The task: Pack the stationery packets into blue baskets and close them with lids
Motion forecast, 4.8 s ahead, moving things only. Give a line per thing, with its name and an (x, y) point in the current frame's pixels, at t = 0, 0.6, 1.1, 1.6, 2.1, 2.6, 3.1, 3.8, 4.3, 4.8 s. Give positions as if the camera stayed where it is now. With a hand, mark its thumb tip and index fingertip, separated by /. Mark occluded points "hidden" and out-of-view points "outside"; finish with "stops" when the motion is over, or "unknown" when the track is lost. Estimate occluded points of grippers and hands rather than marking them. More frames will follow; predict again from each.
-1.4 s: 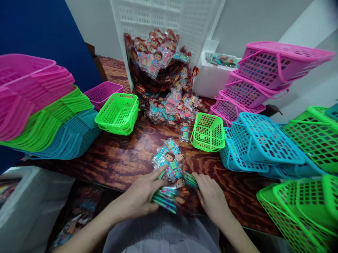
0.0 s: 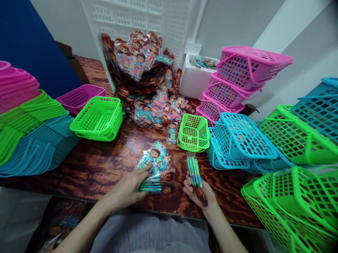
large stack of teal stationery packets: (156, 188) (153, 204) (164, 205) (167, 211) stops
small bunch of green stationery packets: (195, 177) (189, 180) (193, 179) (193, 180) (185, 173) (162, 189) (167, 182) hidden hidden hidden
teal cartoon girl stationery packet: (151, 157) (151, 157) (151, 157) (151, 157) (151, 157) (151, 157) (151, 157) (151, 157) (140, 169) (160, 153)
left hand: (143, 191)/(153, 178) (136, 212)/(153, 195) (150, 199)/(161, 195) (150, 207)/(162, 200) (151, 208)/(162, 204) (150, 206)/(158, 201) (155, 206)/(159, 200) (158, 205)/(162, 196) (158, 206)/(160, 199) (158, 206)/(159, 201)
right hand: (193, 177)/(189, 176) (186, 179)/(183, 182) (190, 181)/(186, 181) (191, 179)/(187, 182) (188, 174)/(183, 173) (168, 187)/(165, 190) (175, 186)/(171, 182) (158, 175)/(157, 177) (141, 164)/(136, 164) (158, 154)/(158, 151)

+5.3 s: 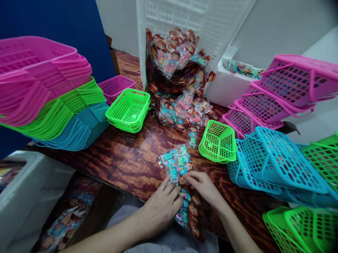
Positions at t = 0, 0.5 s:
teal cartoon girl stationery packet: (183, 165) (194, 167)
right hand: (186, 176)/(182, 176) (188, 164)/(189, 158)

